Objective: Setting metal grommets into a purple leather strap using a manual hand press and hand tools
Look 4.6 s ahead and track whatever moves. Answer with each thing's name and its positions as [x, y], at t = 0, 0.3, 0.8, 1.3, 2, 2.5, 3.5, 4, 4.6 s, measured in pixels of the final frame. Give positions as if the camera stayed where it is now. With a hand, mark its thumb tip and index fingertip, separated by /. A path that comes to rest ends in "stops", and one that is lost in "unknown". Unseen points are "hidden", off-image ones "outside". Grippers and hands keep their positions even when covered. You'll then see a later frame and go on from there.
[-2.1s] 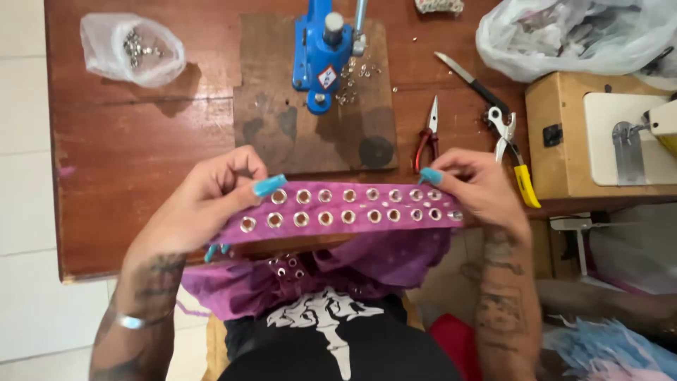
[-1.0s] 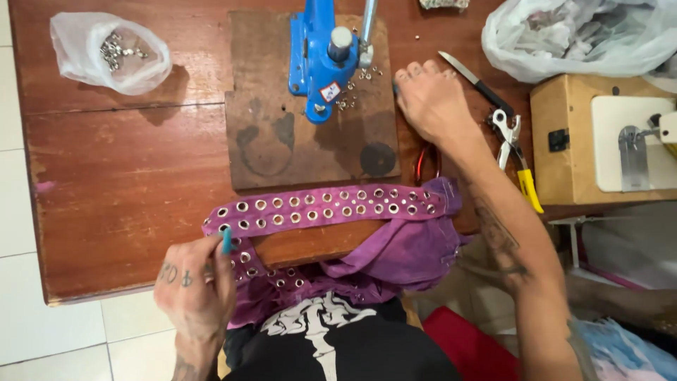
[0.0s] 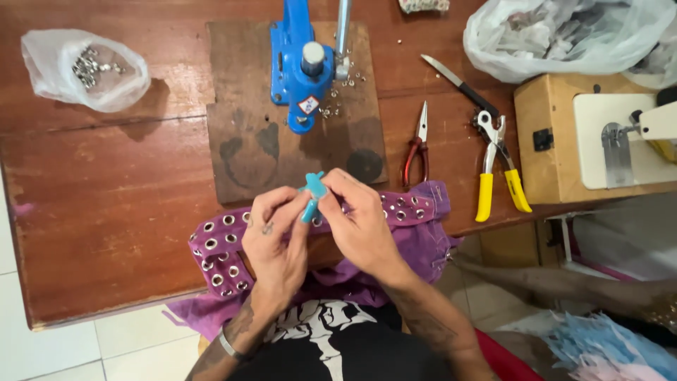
purple garment with grommet strap: [391, 214] [391, 214] [391, 214] [391, 214] [391, 214] [391, 214] [312, 221] [314, 229] [301, 242]
red-handled needle-nose pliers: [420, 143] [420, 143] [420, 143] [423, 148] [370, 193] [355, 197] [374, 193] [322, 190] [330, 193]
small silver grommet: hidden hidden hidden [272, 174] [299, 189] [307, 191] [337, 192] [306, 199] hidden
left hand: [306, 210]/[309, 193] [322, 197]/[317, 185] [314, 192]/[320, 181] [264, 175]/[275, 178] [275, 185]/[290, 197] [282, 187]/[297, 205] [283, 228]/[266, 203] [291, 246]/[277, 231] [273, 240]/[272, 225]
right hand: [318, 186]/[322, 207] [325, 178]/[315, 206] [330, 161]/[323, 191] [409, 153]/[446, 145] [385, 199]/[391, 195] [374, 205]/[383, 199] [399, 187]/[409, 190] [340, 165]/[357, 169] [339, 181]/[341, 173]

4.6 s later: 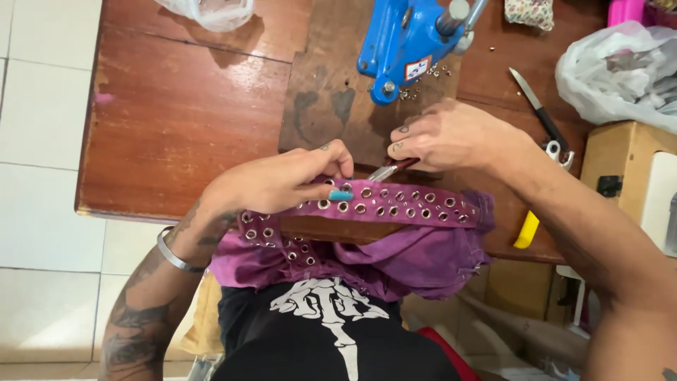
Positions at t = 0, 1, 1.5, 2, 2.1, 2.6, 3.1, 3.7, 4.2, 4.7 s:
purple garment with grommet strap: [360, 202] [367, 199] [374, 198] [380, 206] [385, 206] [390, 207] [392, 211] [388, 195] [377, 191] [374, 191]
red-handled needle-nose pliers: [400, 165] [423, 166] [427, 172] [429, 177] [432, 177] [436, 177] [433, 169] [435, 167] [508, 145] hidden
left hand: [335, 191]/[338, 177] [344, 196]/[357, 164] [355, 205]/[357, 169] [372, 224]/[373, 211] [381, 225]/[379, 217] [390, 227]/[369, 223] [409, 238]/[393, 229] [397, 211]/[382, 199] [348, 180]/[334, 180] [355, 191]/[326, 206]
right hand: [401, 161]/[405, 154] [420, 180]/[444, 164] [423, 192]/[447, 180] [428, 191]/[449, 182] [429, 191]/[454, 181] [442, 188]/[470, 171] [415, 195]/[459, 193] [404, 177]/[439, 191] [496, 153]/[520, 161] [428, 78]/[442, 91]

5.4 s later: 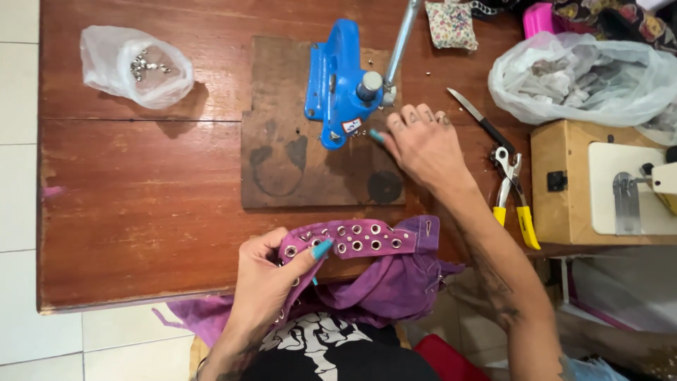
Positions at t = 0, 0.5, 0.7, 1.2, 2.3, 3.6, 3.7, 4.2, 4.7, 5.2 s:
purple garment with grommet strap: [338, 239] [338, 240] [342, 237] [344, 245] [358, 256] [360, 251] [361, 253] [352, 269] [339, 152] [328, 136]
left hand: [326, 246]/[289, 272] [330, 249]/[290, 276] [337, 248]/[309, 274] [350, 259]/[336, 269] [353, 274]/[339, 290] [348, 279]/[345, 292] [362, 279]/[347, 291] [367, 292]/[361, 285] [309, 136]/[308, 141] [308, 123]/[311, 122]
right hand: [376, 133]/[400, 128] [388, 141]/[398, 136] [375, 206]/[374, 199] [370, 272]/[362, 257] [387, 287]/[371, 267] [372, 272]/[367, 268] [372, 274]/[364, 266] [374, 239]/[344, 227] [373, 133]/[378, 147] [357, 129]/[380, 142]

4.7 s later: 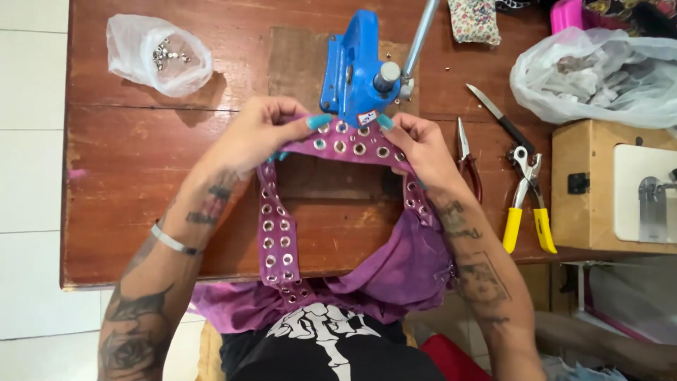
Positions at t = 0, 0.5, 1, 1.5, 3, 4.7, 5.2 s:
purple garment with grommet strap: [347, 143] [337, 126] [337, 129] [337, 132] [363, 148] [338, 132] [338, 120]
metal lever of the blue hand press: [421, 36] [421, 36] [421, 36] [421, 36] [421, 36] outside [416, 58]
left hand: [317, 125]/[316, 130] [317, 113]/[320, 111] [321, 130]/[316, 116] [307, 137]/[304, 120] [354, 140]/[356, 119] [315, 149]/[306, 81] [303, 91]/[303, 97]
right hand: [383, 125]/[387, 140] [366, 120]/[389, 134] [366, 126]/[390, 133] [364, 131]/[388, 135] [376, 131]/[388, 120] outside [395, 120]/[392, 129]

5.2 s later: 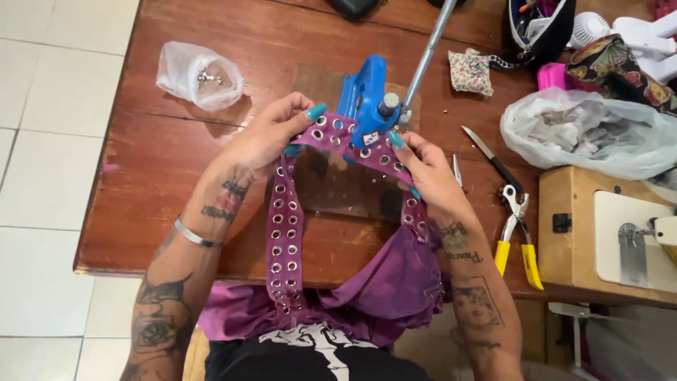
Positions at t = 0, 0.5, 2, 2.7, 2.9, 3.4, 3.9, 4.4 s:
purple garment with grommet strap: [344, 141] [344, 137] [351, 262] [337, 306] [336, 301] [332, 306] [334, 298] [332, 314]
small cylindrical metal press die: hidden hidden [348, 243] [342, 297] [340, 291] [338, 298] [344, 286] [338, 305]
left hand: [317, 113]/[316, 118] [314, 114]/[311, 117] [340, 245]/[342, 237] [324, 294]/[331, 287] [326, 293]/[327, 289] [319, 292]/[323, 288] [309, 290]/[326, 290] [317, 301]/[325, 305]
right hand: [393, 145]/[390, 153] [393, 146]/[389, 154] [373, 283]/[368, 288] [345, 304]/[340, 294] [348, 299]/[338, 288] [337, 305]/[345, 291] [351, 287]/[349, 279] [344, 311]/[341, 298]

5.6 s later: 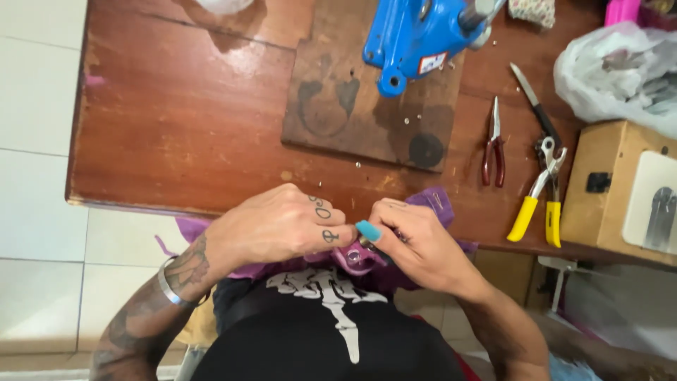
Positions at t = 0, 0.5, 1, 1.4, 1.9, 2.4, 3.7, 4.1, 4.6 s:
purple garment with grommet strap: [357, 259] [360, 268] [349, 282] [349, 269] [360, 259] [372, 238] [348, 226] [345, 228] [353, 241]
small cylindrical metal press die: [366, 242] [373, 244] [362, 274] [362, 258] [432, 215] [510, 167] hidden [400, 85] [398, 81]
left hand: [341, 246]/[342, 240] [361, 253]/[350, 244] [344, 267]/[360, 270] [347, 259]/[354, 260] [353, 248]/[344, 251] [343, 222]/[354, 207] [320, 209]/[310, 205] [311, 210]/[308, 210] [321, 230]/[309, 223]
right hand: [368, 225]/[382, 246] [371, 253]/[383, 242] [368, 288]/[368, 272] [367, 270]/[370, 260] [369, 236]/[387, 253] [511, 173]/[489, 183] [424, 102]/[439, 84] [398, 93]/[407, 85] [395, 81]/[404, 77]

